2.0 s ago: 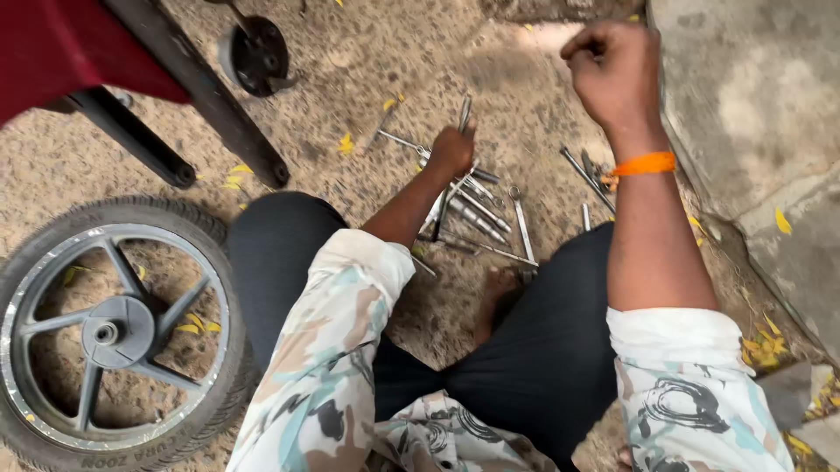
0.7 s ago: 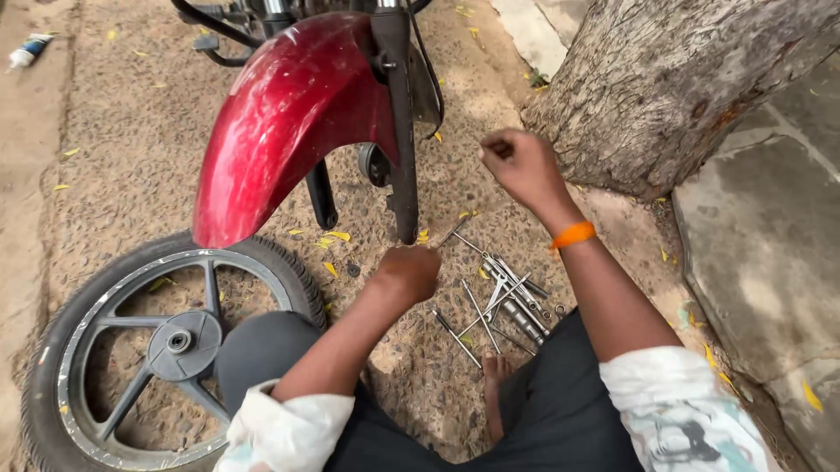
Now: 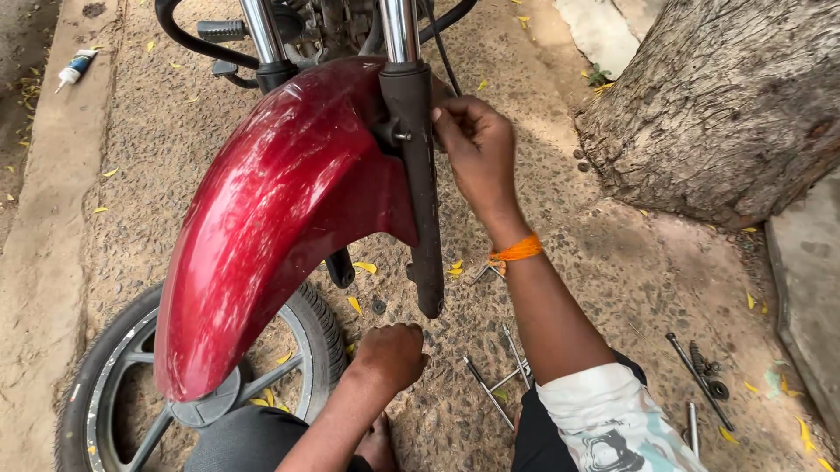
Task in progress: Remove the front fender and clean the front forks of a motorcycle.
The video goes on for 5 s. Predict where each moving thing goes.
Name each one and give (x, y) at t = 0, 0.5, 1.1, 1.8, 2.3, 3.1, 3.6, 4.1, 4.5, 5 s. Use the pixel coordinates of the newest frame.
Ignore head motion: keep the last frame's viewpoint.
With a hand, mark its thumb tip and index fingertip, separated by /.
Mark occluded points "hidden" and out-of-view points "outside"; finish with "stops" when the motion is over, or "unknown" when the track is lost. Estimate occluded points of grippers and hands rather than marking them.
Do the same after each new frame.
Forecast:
red front fender: (289, 203) (289, 203) (289, 203) (289, 203) (289, 203) (289, 203) (289, 203) (379, 174) (400, 120) (397, 129)
motorcycle front fork: (415, 177) (415, 177) (415, 177) (415, 177) (415, 177) (358, 186) (370, 168) (269, 160) (341, 151) (359, 153)
small fender bolt: (437, 115) (480, 133) (483, 100) (648, 431) (688, 383) hidden hidden hidden hidden hidden
left hand: (426, 359)/(407, 343) (422, 347)/(402, 339) (415, 344)/(394, 339) (315, 307)/(298, 286) unknown
right hand: (435, 114)/(432, 112) (498, 111)/(485, 110) (500, 110)/(498, 97) (652, 420)/(636, 417) (699, 387)/(695, 386) (659, 378)/(657, 375) (495, 262)/(498, 241) (400, 252)/(427, 202) (403, 226)/(428, 174) (415, 182)/(407, 187)

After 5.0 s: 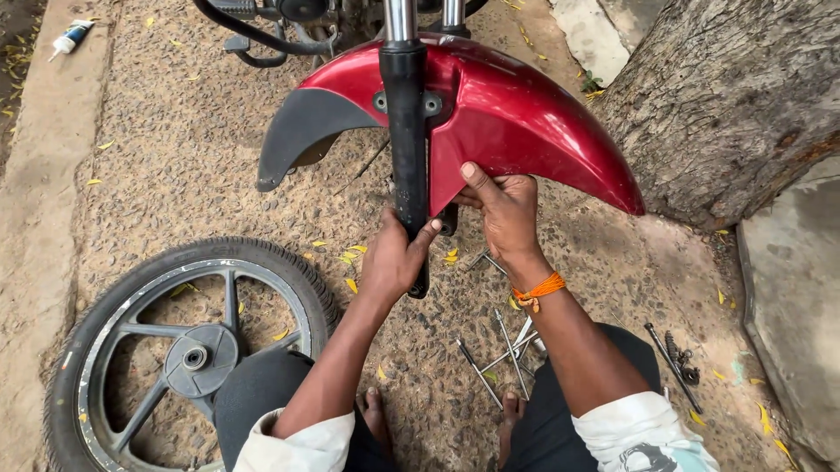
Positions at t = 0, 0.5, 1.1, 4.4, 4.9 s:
red front fender: (479, 111) (523, 172) (642, 139) hidden hidden
left hand: (439, 223)/(401, 213) (388, 258)/(364, 252) (346, 257)/(310, 249) (382, 222)/(382, 221) unknown
right hand: (471, 168)/(458, 173) (498, 226)/(502, 244) (707, 183)/(700, 177) outside outside

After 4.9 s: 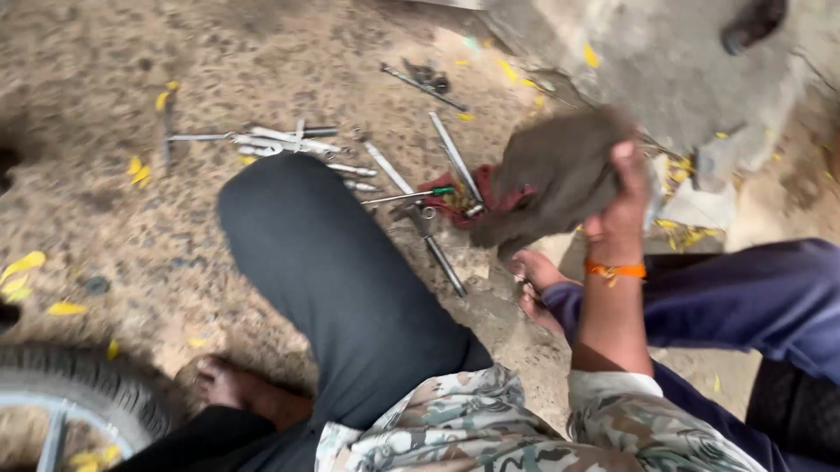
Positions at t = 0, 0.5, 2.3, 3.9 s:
dark brown rag: (558, 173) (440, 191) (367, 194) (367, 194)
right hand: (597, 157)/(579, 140) (478, 187)/(482, 166) (332, 208)/(324, 202) (176, 301)/(182, 295)

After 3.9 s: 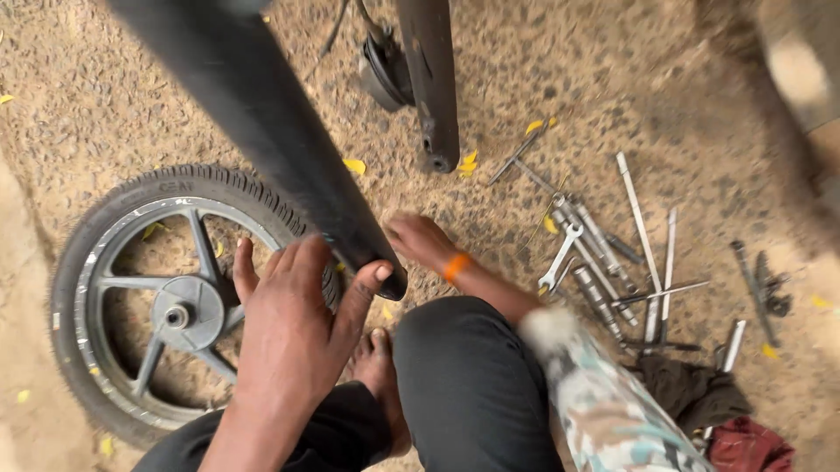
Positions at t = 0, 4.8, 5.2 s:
motorcycle front fork: (289, 118) (272, 144) (285, 154)
left hand: (382, 270)/(346, 253) (340, 196)/(263, 185) (341, 196)/(235, 179)
right hand: (389, 237)/(394, 233) (469, 154)/(472, 161) outside

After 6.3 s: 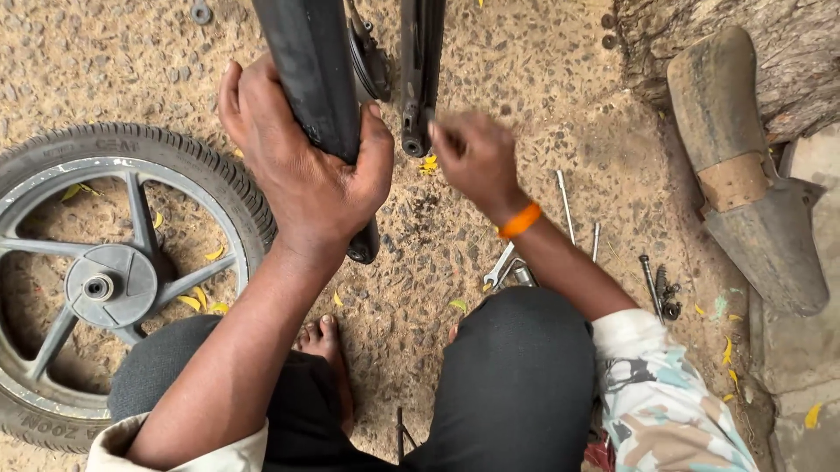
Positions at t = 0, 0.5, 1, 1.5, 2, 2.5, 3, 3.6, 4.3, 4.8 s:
motorcycle front fork: (328, 79) (333, 89) (317, 50) (303, 18) (339, 78) (352, 72) (337, 65) (308, 30) (312, 37) outside
small dark scraper piece: (430, 123) (428, 184) (432, 198) hidden hidden hidden hidden hidden (466, 142) (467, 134)
left hand: (361, 119)/(291, 59) (365, 107)/(283, 43) (352, 110)/(270, 52) (336, 127)/(250, 64) (258, 101)/(271, 59) (236, 67)/(245, 52) (248, 69)/(259, 50) (351, 117)/(271, 47) (381, 116)/(264, 41) (358, 117)/(324, 91)
right hand: (435, 135)/(433, 130) (431, 183)/(430, 174) (443, 194)/(441, 194) unknown

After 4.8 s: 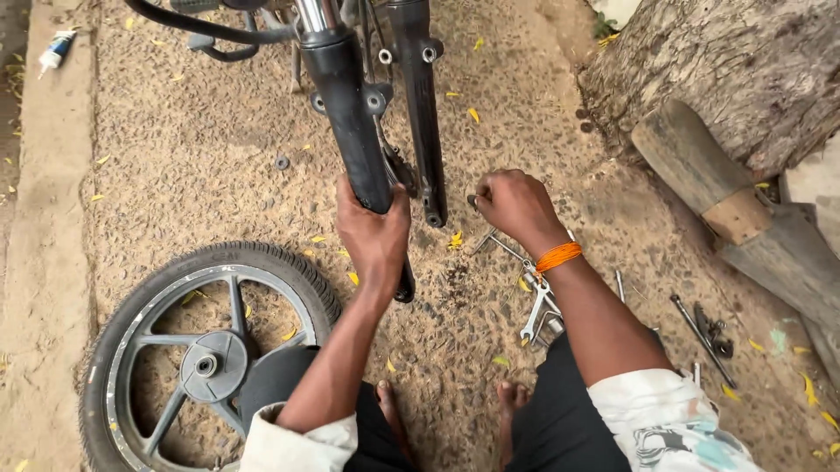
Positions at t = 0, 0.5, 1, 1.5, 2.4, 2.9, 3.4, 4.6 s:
motorcycle front fork: (367, 138) (344, 151) (335, 129) (347, 144) (371, 106) (371, 112) (379, 109) (382, 119)
small dark scraper piece: (474, 201) (490, 204) (484, 201) (490, 199) (387, 104) hidden hidden (355, 27)
left hand: (398, 192)/(378, 181) (374, 213)/(365, 194) (324, 197)/(305, 193) (334, 187)/(318, 189) (336, 175)/(324, 178) (335, 176)/(322, 173) (343, 177)/(333, 174) (344, 183)/(334, 176)
right hand: (480, 200)/(483, 197) (499, 204)/(503, 202) (492, 199)/(492, 191) (492, 197)/(500, 190) (404, 113)/(397, 97) (429, 118)/(427, 110) (449, 106)/(449, 95) (367, 12)/(368, 18)

